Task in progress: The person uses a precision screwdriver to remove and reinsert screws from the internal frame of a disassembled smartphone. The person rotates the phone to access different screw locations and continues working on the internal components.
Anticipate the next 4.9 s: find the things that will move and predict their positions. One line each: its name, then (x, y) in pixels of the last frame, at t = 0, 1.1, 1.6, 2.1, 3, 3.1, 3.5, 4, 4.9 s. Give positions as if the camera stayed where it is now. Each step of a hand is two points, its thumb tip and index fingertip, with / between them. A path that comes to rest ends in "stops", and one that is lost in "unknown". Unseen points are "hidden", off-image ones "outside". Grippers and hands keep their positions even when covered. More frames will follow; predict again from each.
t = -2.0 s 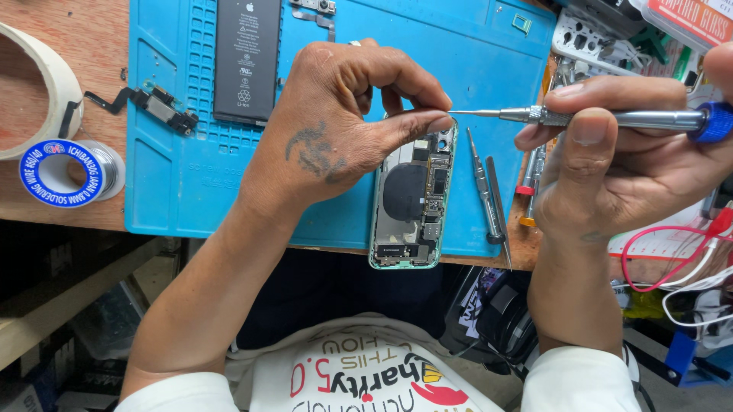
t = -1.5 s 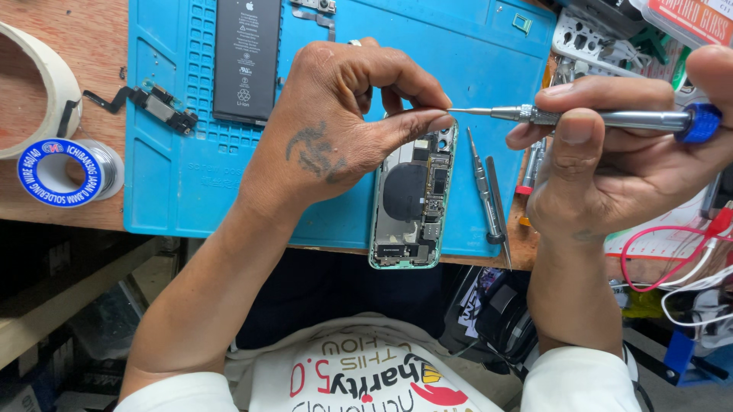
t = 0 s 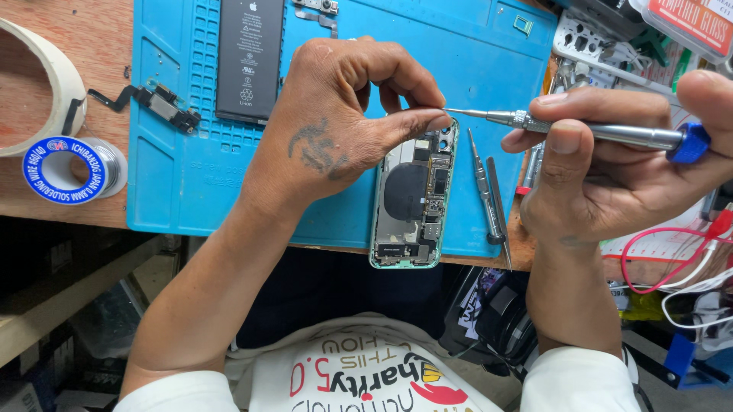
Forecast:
blue-capped precision screwdriver: (590, 128) (595, 124) (595, 123) (576, 124) (478, 123) (477, 123) (478, 123) (477, 124) (435, 130)
left hand: (452, 125)/(434, 107) (449, 121)/(436, 104) (450, 119)/(436, 107) (395, 77)/(396, 66) (374, 103)/(382, 91) (374, 103)/(382, 93) (374, 104)/(382, 95) (375, 103)/(382, 96) (375, 112)/(380, 99)
right hand: (566, 137)/(685, 103) (581, 134)/(697, 99) (581, 134)/(698, 99) (547, 129)/(655, 89) (440, 125)/(504, 82) (440, 125)/(505, 81) (441, 123)/(505, 81) (439, 123)/(502, 79) (414, 135)/(441, 86)

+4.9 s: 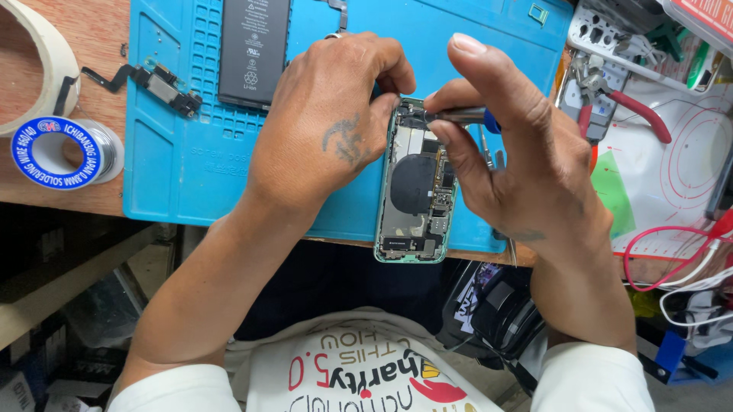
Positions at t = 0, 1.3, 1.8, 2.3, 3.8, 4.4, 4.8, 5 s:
blue-capped precision screwdriver: (460, 116) (439, 107) (438, 112) (435, 115) (512, 78) (532, 88) stops
metal tweezers: (512, 248) (512, 248) (512, 248) (512, 248) (512, 248) (512, 248) (531, 201) (529, 206)
black-capped precision screwdriver: (489, 161) (489, 161) (489, 161) (489, 161) (489, 161) (489, 161) (508, 192) (473, 187)
left hand: (392, 98)/(398, 84) (385, 96)/(394, 86) (388, 96)/(394, 85) (385, 96)/(394, 83) (409, 68)/(409, 64) (417, 53)/(421, 53) (411, 57)/(417, 54) (410, 51)/(415, 53)
right hand: (435, 122)/(474, 68) (432, 123)/(454, 50) (419, 120)/(446, 70) (413, 118)/(438, 79) (484, 101)/(511, 10) (586, 89)/(596, 78) (507, 239)/(522, 205) (505, 235)/(517, 201)

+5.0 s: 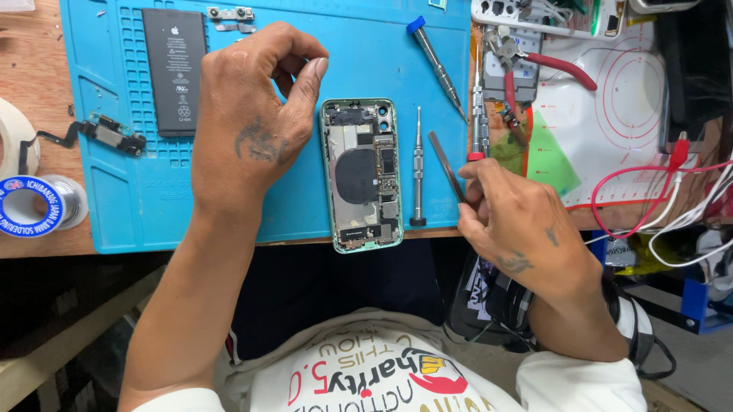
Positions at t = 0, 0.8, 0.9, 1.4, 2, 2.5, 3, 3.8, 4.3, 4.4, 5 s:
metal tweezers: (450, 172) (482, 83) (585, 7) outside outside outside outside outside outside outside outside
left hand: (319, 58)/(325, 59) outside/(219, 11) outside/(206, 27) outside outside outside outside outside/(303, 23) outside/(314, 20) outside/(320, 12) (367, 30)/(361, 9)
right hand: (463, 209)/(466, 174) (509, 127)/(511, 105) (539, 42)/(546, 39) outside outside outside/(469, 1) outside/(467, 0) outside/(461, 4) (456, 0)/(455, 4) outside/(456, 0) (463, 16)/(458, 16)

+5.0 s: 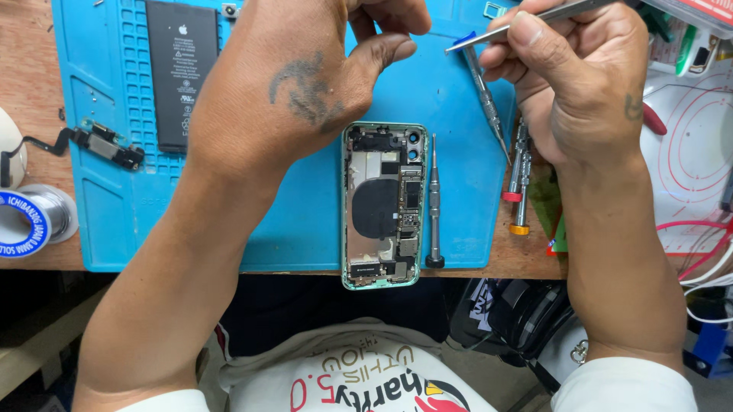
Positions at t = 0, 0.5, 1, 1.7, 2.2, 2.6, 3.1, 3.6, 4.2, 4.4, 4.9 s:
metal tweezers: (538, 19) (531, 35) (530, 35) (473, 36) (454, 42) (455, 45) (456, 47) (466, 51) (517, 94) (496, 119) (489, 120)
left hand: (414, 48)/(411, 25) (441, 83)/(427, 51) (426, 58)/(418, 40) (391, 119)/(387, 114) (385, 125)/(383, 122) (387, 127)/(385, 122) (385, 125)/(382, 117) (385, 123)/(389, 110) (370, 101)/(376, 97) (365, 87)/(368, 87) (367, 85)/(366, 86)
right hand: (529, 32)/(523, 31) (514, 50)/(510, 45) (514, 52)/(513, 46) (525, 40)/(520, 37) (527, 48)/(520, 56) (528, 48)/(522, 57) (520, 58)/(514, 60) (510, 66)/(505, 61) (452, 121)/(465, 108) (439, 130)/(456, 121) (436, 132)/(448, 120)

